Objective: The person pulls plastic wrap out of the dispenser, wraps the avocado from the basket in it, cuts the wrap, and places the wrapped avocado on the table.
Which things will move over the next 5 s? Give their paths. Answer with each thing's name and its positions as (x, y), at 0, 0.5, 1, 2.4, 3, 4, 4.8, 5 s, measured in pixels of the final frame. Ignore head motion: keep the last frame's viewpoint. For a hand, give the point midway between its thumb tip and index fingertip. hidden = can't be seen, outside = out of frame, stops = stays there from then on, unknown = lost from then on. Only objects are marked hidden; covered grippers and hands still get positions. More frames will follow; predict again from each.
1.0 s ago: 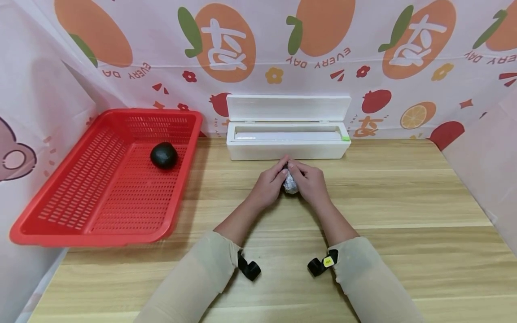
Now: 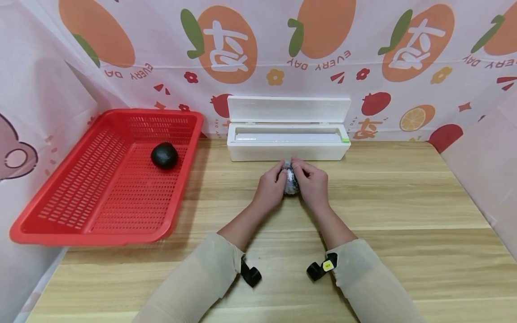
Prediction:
plastic-wrapped dark avocado: (290, 179) (289, 180) (285, 182) (282, 179) (289, 176) (284, 170) (289, 169) (291, 168)
right hand: (280, 160) (279, 166) (273, 170) (273, 161) (274, 168) (284, 154) (287, 161) (290, 162)

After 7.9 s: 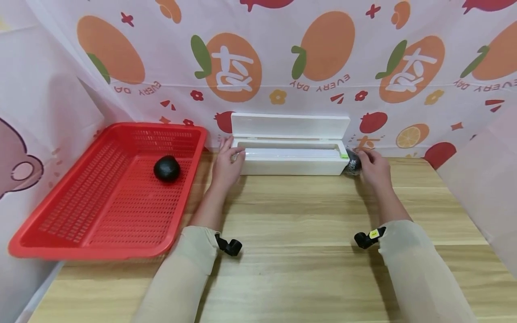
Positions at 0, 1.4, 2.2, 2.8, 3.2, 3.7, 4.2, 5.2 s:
plastic-wrapped dark avocado: (351, 164) hidden (363, 167) stops
clear plastic wrap sheet: hidden (292, 152) (294, 148) (293, 146) (294, 141) (296, 136) (298, 127) (298, 111)
left hand: (231, 151) (237, 148) (234, 139) (229, 129) (228, 123) (224, 110) (222, 93) (217, 57)
right hand: (348, 148) (322, 148) (324, 145) (327, 137) (333, 130) (338, 117) (344, 101) (353, 63)

